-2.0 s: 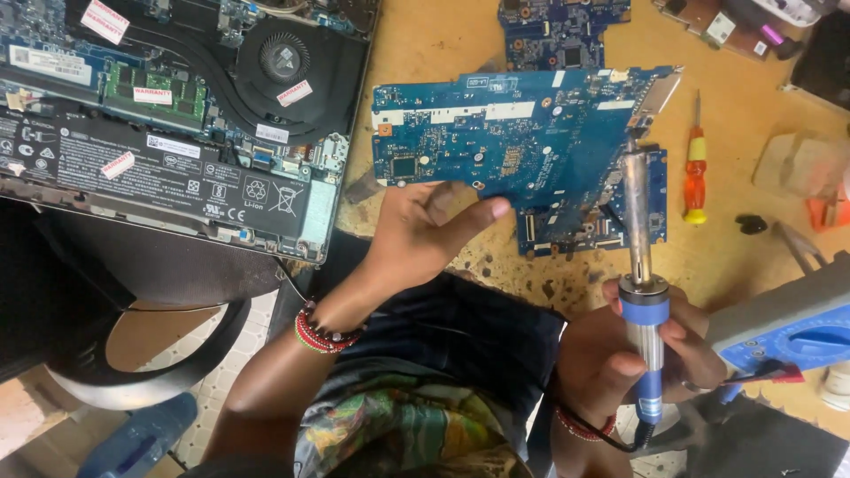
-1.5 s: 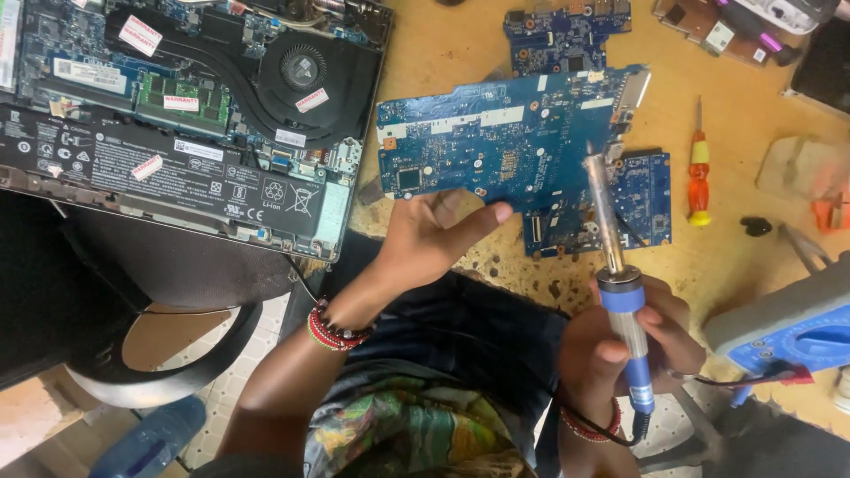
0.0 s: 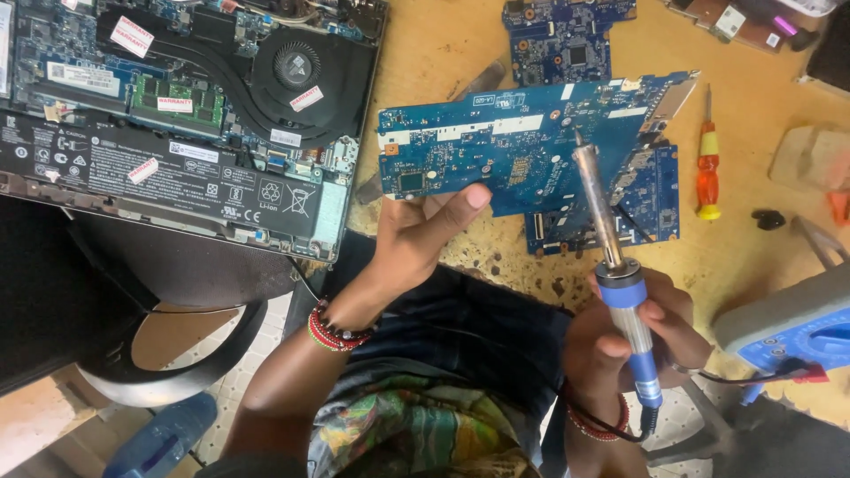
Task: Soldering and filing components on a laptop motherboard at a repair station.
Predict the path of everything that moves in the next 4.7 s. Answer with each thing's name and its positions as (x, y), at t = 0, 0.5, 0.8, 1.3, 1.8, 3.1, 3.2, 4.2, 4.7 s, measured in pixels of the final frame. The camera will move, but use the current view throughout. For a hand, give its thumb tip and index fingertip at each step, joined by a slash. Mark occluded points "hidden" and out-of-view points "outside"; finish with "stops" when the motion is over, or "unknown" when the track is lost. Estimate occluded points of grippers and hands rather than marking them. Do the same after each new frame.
left hand: (482, 200)/(417, 242) (480, 204)/(416, 250) (479, 205)/(419, 254) (479, 205)/(427, 255) (479, 207)/(417, 254) (481, 204)/(416, 249) (481, 205)/(412, 246) (486, 198)/(478, 179) (487, 205)/(418, 247)

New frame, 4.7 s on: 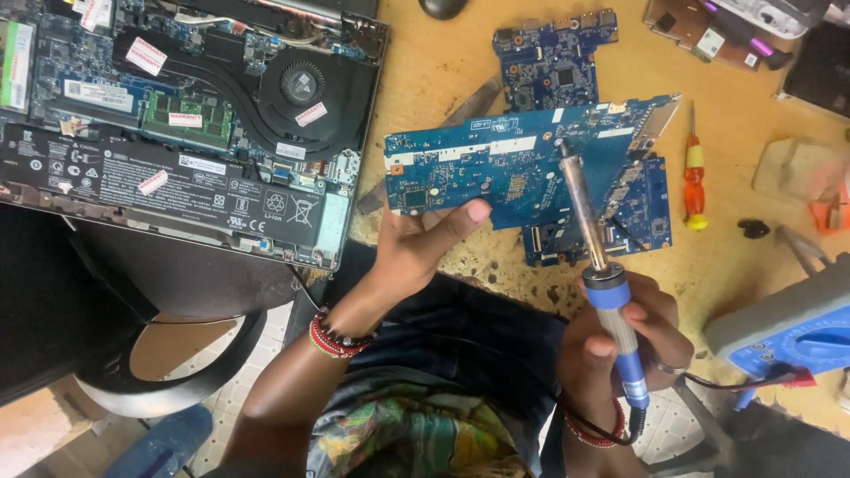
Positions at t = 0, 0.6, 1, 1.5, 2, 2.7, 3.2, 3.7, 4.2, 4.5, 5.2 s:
left hand: (483, 215)/(416, 255) (484, 210)/(443, 230) (480, 210)/(469, 161) (481, 209)/(471, 167) (481, 211)/(463, 158) (483, 211)/(466, 164) (482, 210)/(465, 160) (485, 208)/(470, 171) (485, 213)/(433, 233) (487, 208)/(457, 196) (484, 212)/(436, 228)

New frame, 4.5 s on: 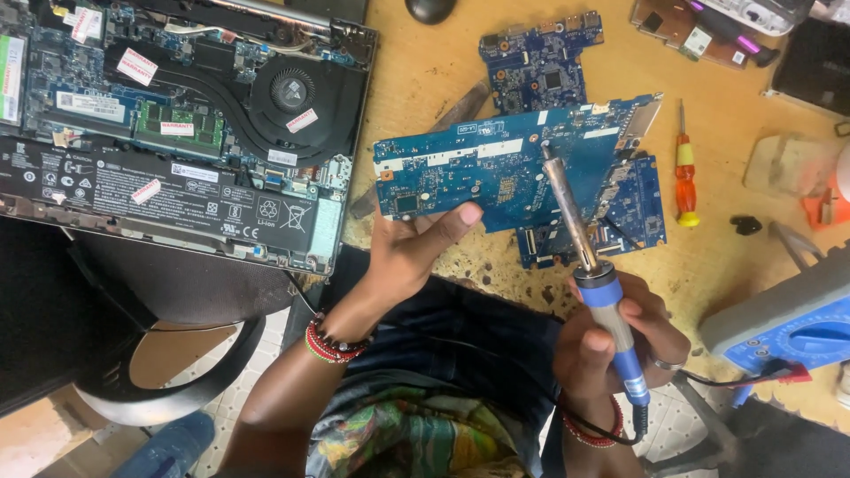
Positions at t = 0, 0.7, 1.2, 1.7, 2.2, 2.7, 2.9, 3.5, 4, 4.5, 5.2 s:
left hand: (478, 210)/(449, 199) (476, 214)/(428, 230) (476, 211)/(458, 180) (475, 211)/(456, 160) (475, 212)/(462, 161) (476, 211)/(460, 169) (476, 211)/(464, 173) (477, 210)/(463, 172) (475, 210)/(457, 167) (474, 211)/(458, 160) (477, 209)/(464, 172)

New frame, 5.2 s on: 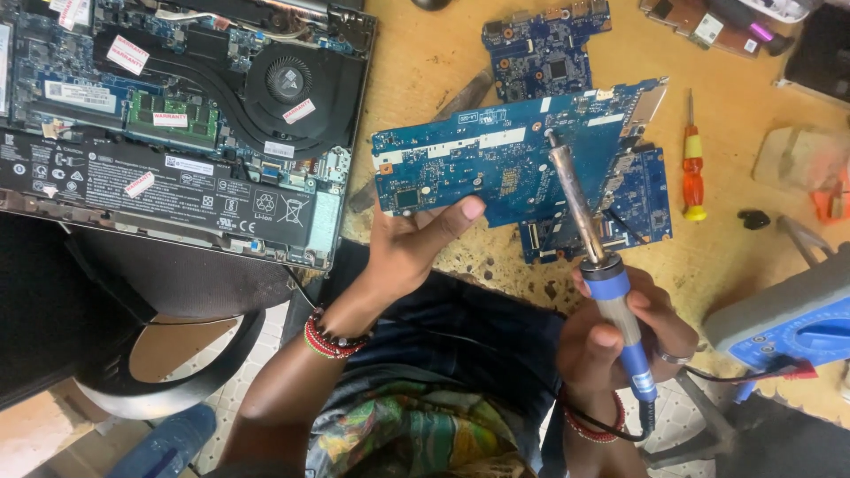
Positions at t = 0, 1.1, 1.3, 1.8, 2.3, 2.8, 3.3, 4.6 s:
large teal-blue laptop motherboard: (521, 153) (515, 147) (516, 148) (512, 148) (514, 149) (520, 152) (518, 142) (503, 128)
soldering iron with blue and grey handle: (604, 276) (621, 279) (623, 277) (610, 271) (614, 275) (618, 278) (615, 295) (594, 293)
left hand: (479, 203)/(465, 165) (474, 205)/(447, 204) (474, 205)/(437, 226) (483, 202)/(466, 195) (485, 205)/(463, 189) (479, 202)/(423, 240) (478, 195)/(466, 155) (464, 185)/(408, 239)
right hand: (604, 327)/(638, 301) (610, 323)/(646, 308) (613, 321)/(651, 305) (603, 311)/(639, 297) (605, 322)/(637, 301) (600, 325)/(639, 307) (602, 330)/(646, 323) (598, 328)/(627, 322)

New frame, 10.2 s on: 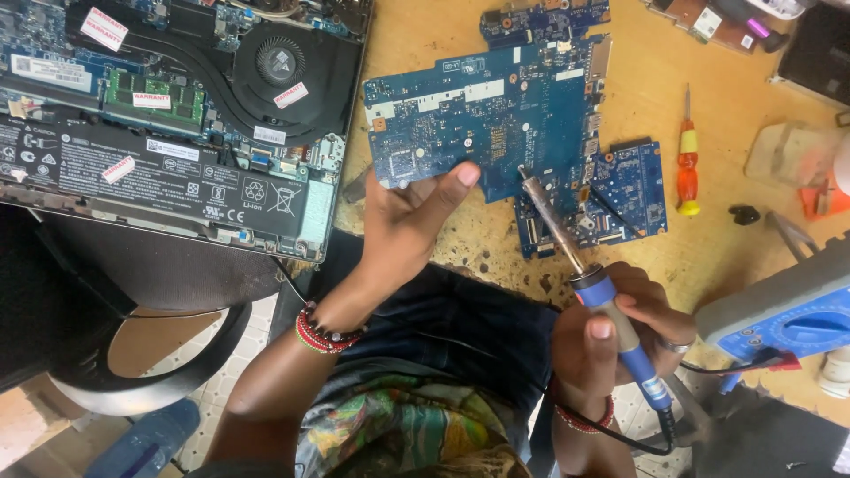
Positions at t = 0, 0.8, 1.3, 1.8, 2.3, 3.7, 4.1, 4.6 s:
large teal-blue laptop motherboard: (499, 116) (499, 114) (499, 114) (498, 114) (497, 116) (518, 170) stops
soldering iron with blue and grey handle: (592, 284) (594, 283) (596, 282) (593, 283) (592, 284) (698, 261) (708, 278) (750, 307)
left hand: (471, 177)/(401, 224) (471, 175)/(419, 210) (470, 177)/(403, 232) (471, 173)/(404, 226) (471, 177)/(404, 229) (433, 242)/(440, 204) (434, 218)/(435, 204) (377, 197)/(364, 165)
right hand: (602, 318)/(626, 311) (603, 317)/(627, 312) (603, 315)/(630, 308) (602, 316)/(626, 311) (602, 318)/(626, 311) (752, 288)/(705, 280) (766, 305)/(738, 294) (807, 319)/(757, 327)

